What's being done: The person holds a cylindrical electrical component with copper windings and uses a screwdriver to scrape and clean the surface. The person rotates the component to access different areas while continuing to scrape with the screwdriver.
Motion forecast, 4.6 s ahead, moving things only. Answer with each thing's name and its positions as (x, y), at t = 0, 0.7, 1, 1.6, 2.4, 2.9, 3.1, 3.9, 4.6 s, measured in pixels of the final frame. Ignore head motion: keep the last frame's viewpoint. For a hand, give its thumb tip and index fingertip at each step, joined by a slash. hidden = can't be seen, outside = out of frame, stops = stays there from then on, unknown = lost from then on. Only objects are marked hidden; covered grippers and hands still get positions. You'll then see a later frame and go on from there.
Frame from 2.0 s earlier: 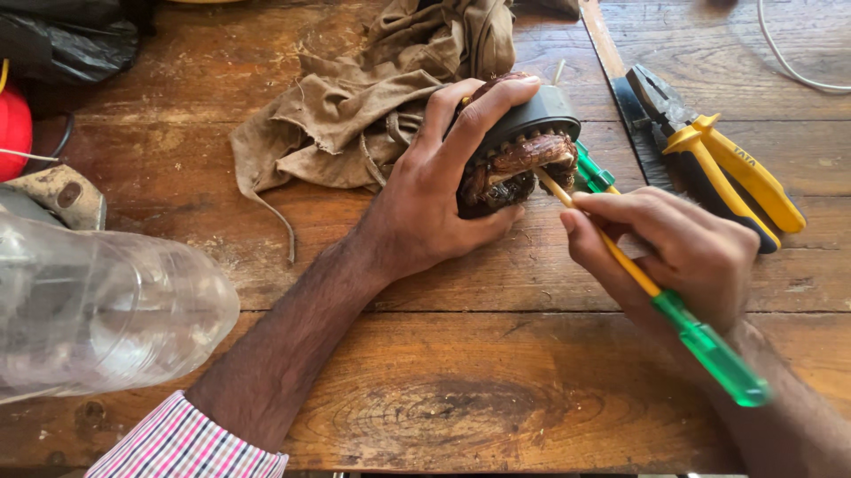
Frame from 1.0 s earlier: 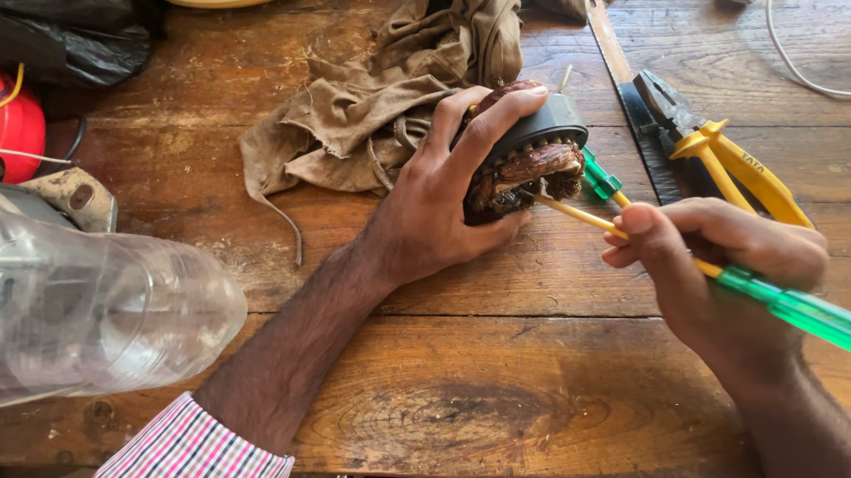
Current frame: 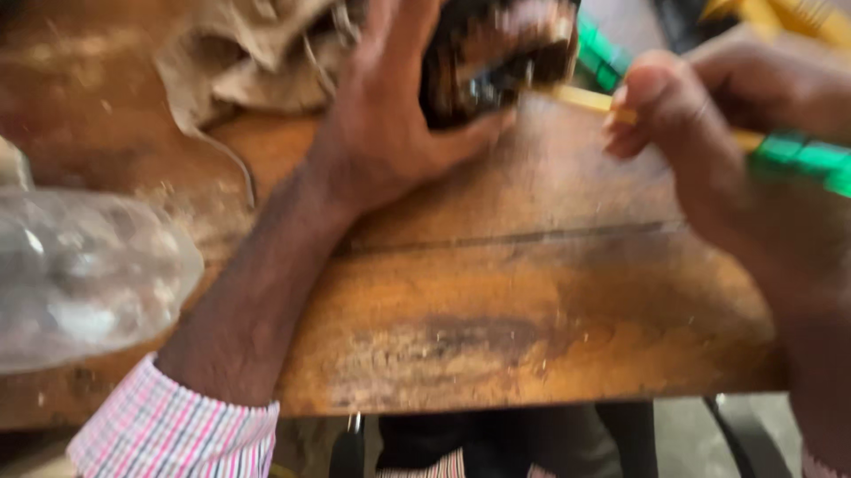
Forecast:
motor stator with copper windings: (495, 33) (490, 61) (488, 72) (509, 49) (508, 23) (507, 22) (504, 20) (522, 18) (508, 30)
green-handled screwdriver with plain yellow shaft: (751, 142) (766, 154) (773, 160) (649, 85) (770, 145) (765, 148) (774, 130) (663, 82) (742, 147)
left hand: (505, 119)/outside (481, 120)/(445, 117) (489, 125)/(459, 62) (509, 121)/(473, 28) (500, 130)/outside (497, 124)/outside (499, 121)/outside (509, 110)/outside (508, 129)/outside
right hand: (651, 81)/(647, 109) (680, 104)/(648, 128) (645, 96)/(638, 133) (676, 65)/(660, 129) (658, 70)/(633, 134) (655, 75)/(633, 135) (656, 67)/(634, 133) (691, 63)/(692, 137) (646, 72)/(630, 111)

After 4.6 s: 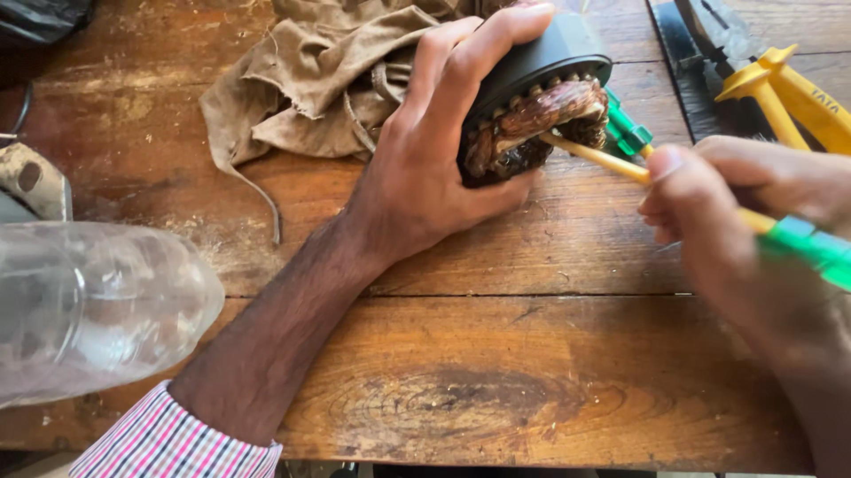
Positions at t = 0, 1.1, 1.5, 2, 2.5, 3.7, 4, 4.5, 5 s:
motor stator with copper windings: (535, 96) (534, 91) (532, 95) (543, 102) (544, 98) (550, 98) (544, 94) (546, 99) (558, 109)
green-handled screwdriver with plain yellow shaft: (757, 223) (734, 235) (693, 234) (790, 206) (786, 229) (802, 168) (795, 158) (751, 238) (718, 266)
left hand: (526, 182)/(504, 53) (539, 173)/(518, 29) (532, 176)/(506, 31) (539, 178)/(530, 51) (533, 182)/(527, 50) (547, 178)/(538, 48) (545, 172)/(536, 29) (543, 178)/(532, 48) (545, 188)/(570, 82)
right hand: (664, 143)/(647, 176) (638, 171)/(665, 156) (596, 207)/(615, 175) (679, 189)/(710, 172) (682, 191)/(734, 181) (712, 143)/(721, 149) (705, 139)/(745, 125) (660, 191)/(736, 186) (627, 219)/(702, 206)

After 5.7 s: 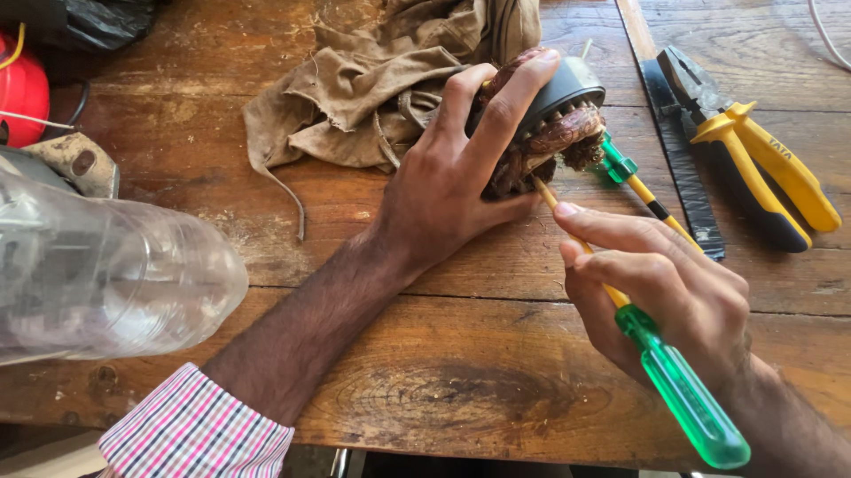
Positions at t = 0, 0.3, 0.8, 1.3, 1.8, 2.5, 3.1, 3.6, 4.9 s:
green-handled screwdriver with plain yellow shaft: (622, 305) (579, 330) (660, 306) (596, 339) (620, 304) (553, 321) (544, 316) (684, 286) (770, 194)
left hand: (551, 203)/(538, 72) (550, 201)/(537, 71) (552, 208)/(546, 70) (550, 209)/(545, 75) (550, 205)/(549, 72) (540, 200)/(542, 57) (543, 201)/(537, 64) (552, 205)/(537, 65) (524, 221)/(505, 77)
right hand: (568, 254)/(596, 256) (541, 272)/(561, 269) (594, 237)/(631, 245) (555, 274)/(575, 276) (561, 271)/(563, 244) (552, 287)/(528, 275) (536, 303)/(509, 268) (607, 220)/(618, 211) (693, 167)/(715, 160)

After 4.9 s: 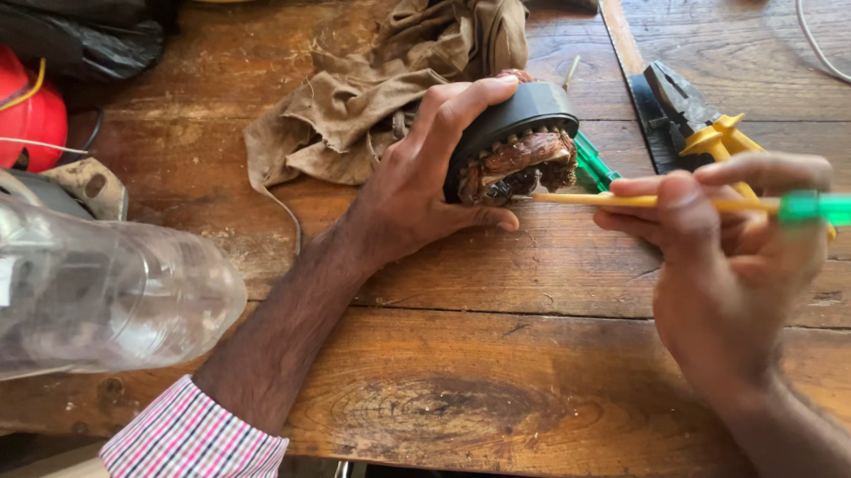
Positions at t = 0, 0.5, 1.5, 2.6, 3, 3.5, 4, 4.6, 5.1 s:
green-handled screwdriver with plain yellow shaft: (758, 206) (721, 185) (682, 221) (722, 241) (682, 220) (777, 251) (645, 285) (629, 276) (629, 273)
left hand: (517, 234)/(493, 95) (527, 234)/(500, 91) (521, 234)/(495, 94) (521, 233)/(500, 77) (525, 234)/(503, 92) (523, 213)/(492, 93) (494, 145)/(493, 116) (493, 147)/(501, 103) (490, 147)/(502, 99)
right hand: (680, 180)/(703, 172) (661, 160)/(675, 159) (635, 191)/(634, 201) (681, 178)/(679, 177) (657, 168)/(648, 174) (742, 181)/(717, 208) (585, 226)/(591, 223) (566, 228)/(584, 215) (569, 227)/(588, 209)

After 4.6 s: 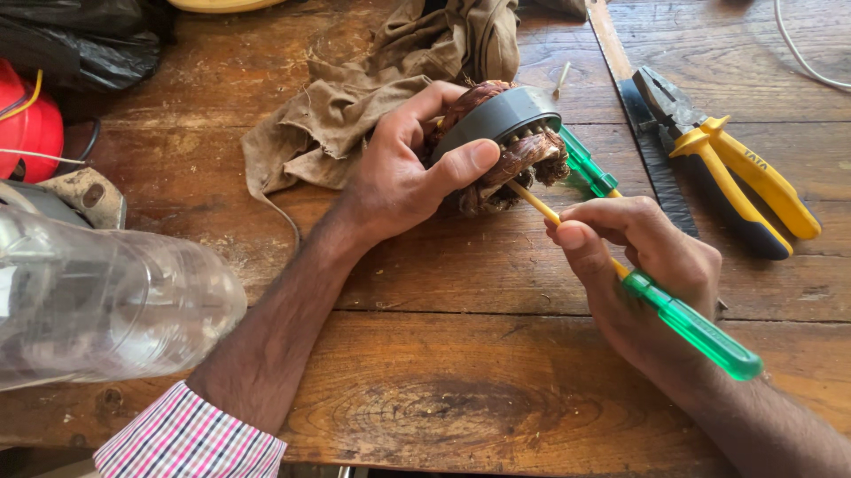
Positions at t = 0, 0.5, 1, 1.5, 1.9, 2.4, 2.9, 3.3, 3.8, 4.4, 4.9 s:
green-handled screwdriver with plain yellow shaft: (625, 275) (624, 272) (614, 279) (588, 267) (620, 274) (609, 278) (608, 279) (619, 266) (614, 249) (638, 270) (665, 289)
left hand: (489, 151)/(496, 108) (486, 151)/(496, 104) (489, 151)/(479, 124) (490, 150)/(477, 122) (489, 150)/(478, 135) (491, 152)/(473, 130) (489, 162)/(462, 151) (484, 158)/(490, 148) (471, 151)/(495, 136) (474, 142)/(447, 86) (489, 145)/(459, 78)
right hand: (562, 229)/(579, 216) (565, 228)/(583, 210) (556, 226)/(575, 211) (536, 232)/(552, 208) (564, 222)/(575, 219) (552, 228)/(567, 221) (551, 229)/(565, 219) (562, 216)/(572, 214) (561, 205)/(563, 204) (587, 211)/(593, 219) (598, 225)/(602, 229)

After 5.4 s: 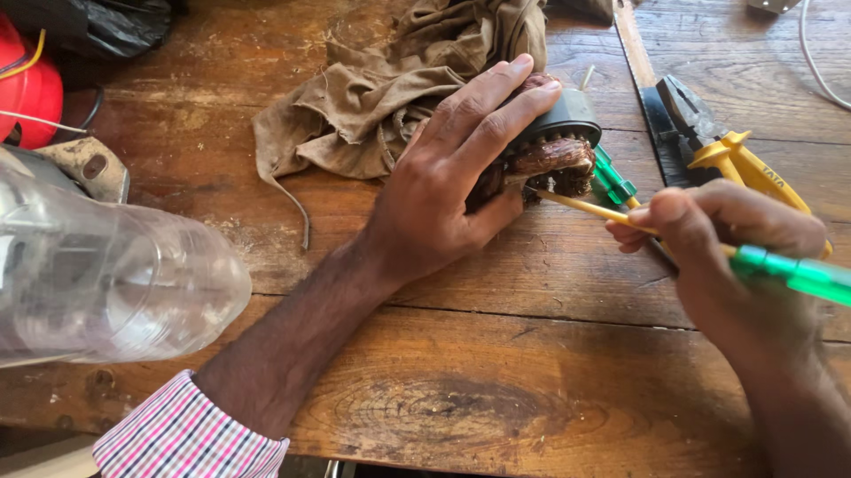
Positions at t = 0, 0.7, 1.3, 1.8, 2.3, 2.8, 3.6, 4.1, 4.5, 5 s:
motor stator with copper windings: (543, 137) (541, 138) (540, 135) (536, 133) (535, 138) (534, 139) (526, 138) stops
green-handled screwdriver with plain yellow shaft: (729, 252) (727, 267) (723, 237) (692, 243) (714, 304) (698, 234) (692, 320) (668, 294) (652, 282) (673, 296)
left hand: (530, 187)/(544, 94) (515, 186)/(536, 100) (516, 186)/(536, 98) (505, 182)/(523, 90) (498, 185)/(527, 104) (501, 186)/(528, 103) (492, 130)/(492, 77) (498, 136)/(504, 153) (496, 135)/(493, 163) (497, 134)/(493, 165)
right hand: (660, 201)/(643, 215) (662, 202)/(647, 217) (683, 177)/(636, 200) (669, 187)/(609, 205) (660, 217)/(606, 235) (652, 174)/(607, 208) (629, 234)/(597, 245) (606, 218)/(578, 229) (598, 211)/(574, 216) (609, 216)/(585, 228)

